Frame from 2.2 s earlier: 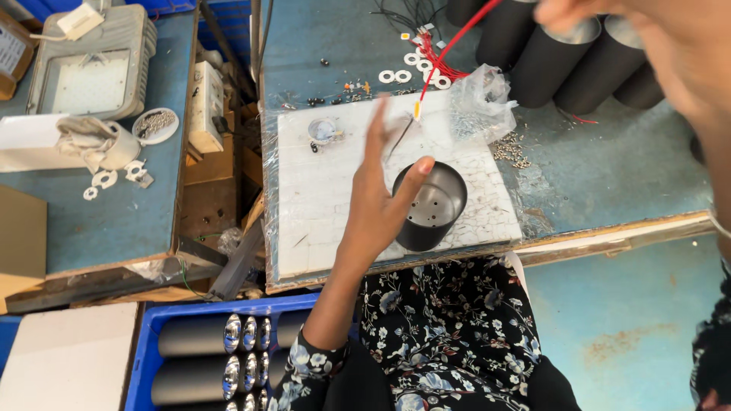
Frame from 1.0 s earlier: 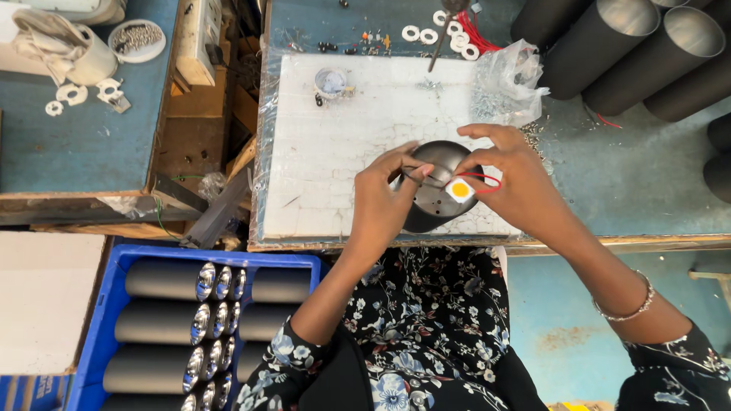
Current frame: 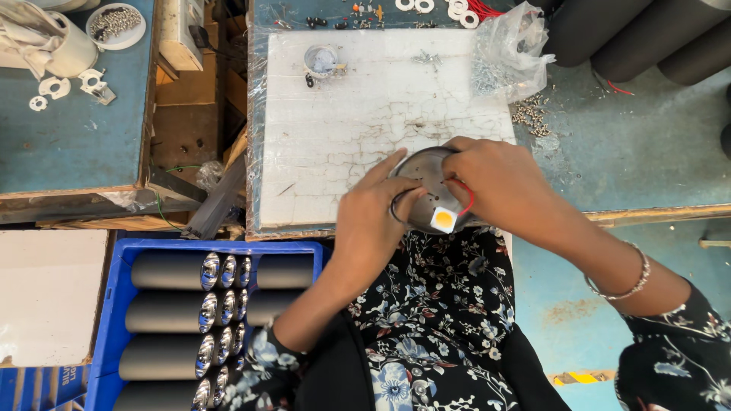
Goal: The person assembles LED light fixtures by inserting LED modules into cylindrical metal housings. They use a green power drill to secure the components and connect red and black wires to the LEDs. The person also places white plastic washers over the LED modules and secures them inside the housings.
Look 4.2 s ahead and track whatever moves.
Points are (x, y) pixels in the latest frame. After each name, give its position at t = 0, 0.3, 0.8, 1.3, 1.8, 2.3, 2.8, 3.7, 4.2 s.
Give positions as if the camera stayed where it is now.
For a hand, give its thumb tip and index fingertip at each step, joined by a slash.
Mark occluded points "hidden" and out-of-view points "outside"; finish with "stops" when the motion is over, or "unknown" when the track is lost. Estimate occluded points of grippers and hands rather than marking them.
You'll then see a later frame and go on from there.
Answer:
LED module with red and black wires: (443, 219) (441, 213) (444, 216) (439, 213) (434, 210) (438, 198) (440, 212) (413, 194) (404, 180)
black cylindrical metal housing: (429, 191) (432, 189) (434, 187) (433, 189) (429, 185) (432, 182) (433, 186) (420, 203) (421, 200)
left hand: (420, 193)/(416, 186) (408, 186)/(403, 182) (412, 179)/(406, 178) (414, 188)/(410, 186) (414, 208)/(414, 177) (408, 170)/(409, 163) (394, 202)/(395, 197) (393, 198)/(396, 183) (397, 198)/(395, 182)
right hand: (455, 187)/(456, 185) (449, 181)/(456, 181) (448, 178)/(454, 178) (450, 182)/(456, 182) (453, 181)/(458, 182) (455, 182)/(457, 184) (453, 184)/(456, 183) (446, 205)/(443, 197) (441, 205)/(446, 196)

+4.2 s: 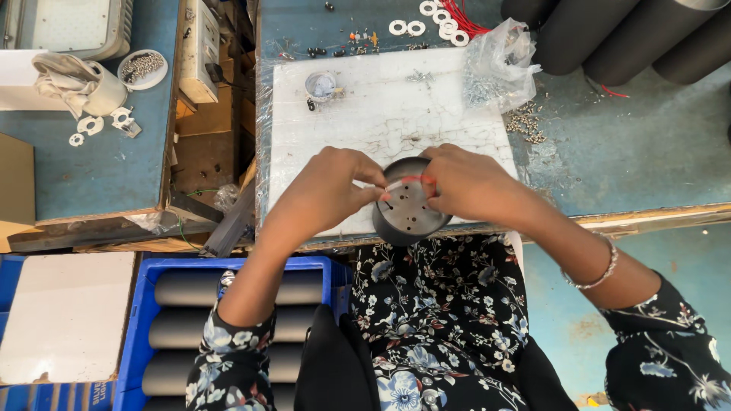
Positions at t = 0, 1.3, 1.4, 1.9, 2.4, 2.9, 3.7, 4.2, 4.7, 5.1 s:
LED module with red and black wires: (395, 185) (404, 172) (402, 166) (393, 152) (388, 143) (390, 143) (388, 143) (390, 144) (393, 141) (398, 133)
black cylindrical metal housing: (411, 202) (407, 197) (404, 193) (397, 175) (393, 168) (393, 168) (391, 171) (392, 172) (394, 174) (400, 173)
small paste applicator stick: (332, 94) (332, 94) (332, 94) (332, 94) (320, 81) (324, 81) (325, 81) (318, 87) (333, 73) (409, 71)
left hand: (388, 201)/(386, 187) (391, 177)/(396, 167) (389, 172)/(392, 162) (380, 161)/(383, 150) (377, 154)/(378, 145) (376, 155)/(379, 143) (375, 156)/(379, 145) (378, 156)/(379, 145) (380, 151)/(382, 141) (380, 147)/(388, 141)
right hand: (433, 208)/(437, 198) (428, 181)/(423, 175) (423, 169)/(416, 164) (392, 83)/(384, 78) (323, 72)/(323, 69) (332, 70)/(329, 70) (337, 70)/(337, 72) (328, 80)/(328, 82) (344, 67)/(340, 70) (418, 56)/(411, 54)

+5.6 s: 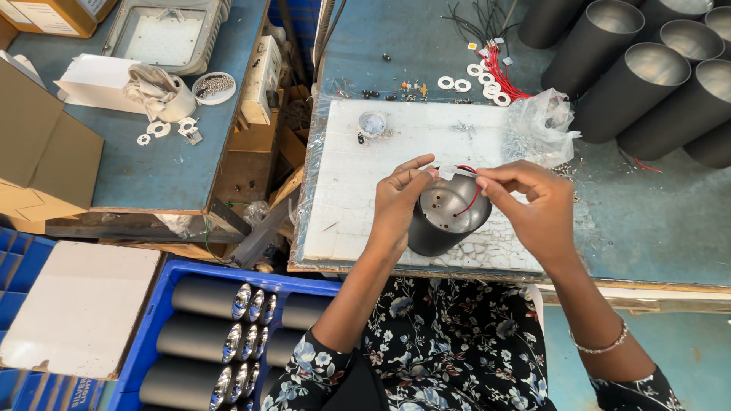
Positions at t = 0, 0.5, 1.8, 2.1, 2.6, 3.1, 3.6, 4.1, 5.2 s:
LED module with red and black wires: (447, 172) (449, 171) (451, 171) (452, 172) (452, 174) (453, 173) (448, 181) (444, 188) (463, 221)
black cylindrical metal housing: (449, 211) (447, 214) (450, 213) (452, 214) (451, 214) (455, 214) (453, 207) (453, 209) (462, 222)
small paste applicator stick: (464, 172) (462, 177) (467, 182) (470, 173) (467, 186) (474, 176) (382, 118) (389, 136) (389, 136)
left hand: (431, 176)/(438, 186) (434, 178)/(440, 186) (433, 177)/(444, 184) (434, 177)/(445, 185) (433, 177)/(444, 186) (435, 179)/(446, 187) (433, 186)/(437, 184) (430, 194)/(433, 189) (452, 226)/(455, 213)
right hand: (482, 183)/(481, 172) (475, 206)/(473, 187) (494, 207)/(485, 190) (487, 192)/(487, 181) (492, 225)/(480, 201) (493, 195)/(493, 180) (389, 115)/(391, 112) (454, 148)/(453, 143) (470, 222)/(474, 218)

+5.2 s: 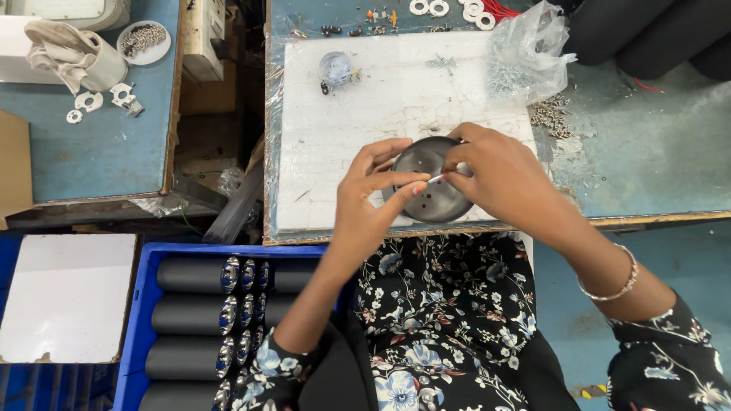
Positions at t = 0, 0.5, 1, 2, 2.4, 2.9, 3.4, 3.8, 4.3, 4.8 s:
LED module with red and black wires: (435, 179) (429, 180) (433, 184) (421, 186) (434, 191) (436, 189) (432, 172) (429, 180) stops
black cylindrical metal housing: (434, 180) (430, 187) (435, 191) (426, 193) (430, 199) (431, 196) (433, 178) (433, 180) (434, 174) (437, 174)
left hand: (421, 190)/(424, 173) (394, 196)/(397, 198) (406, 189)/(405, 184) (403, 205)/(400, 189) (427, 200)/(419, 201) (433, 196)/(422, 196) (433, 184)/(425, 169) (429, 189)/(425, 174) (415, 175)/(412, 163) (412, 177)/(414, 160)
right hand: (445, 178)/(450, 173) (437, 182)/(443, 176) (447, 184)/(450, 178) (445, 188)/(450, 185) (449, 189)/(447, 192) (451, 189)/(449, 188) (479, 198)/(471, 174) (473, 207)/(458, 195) (467, 210)/(470, 205) (462, 212)/(468, 206)

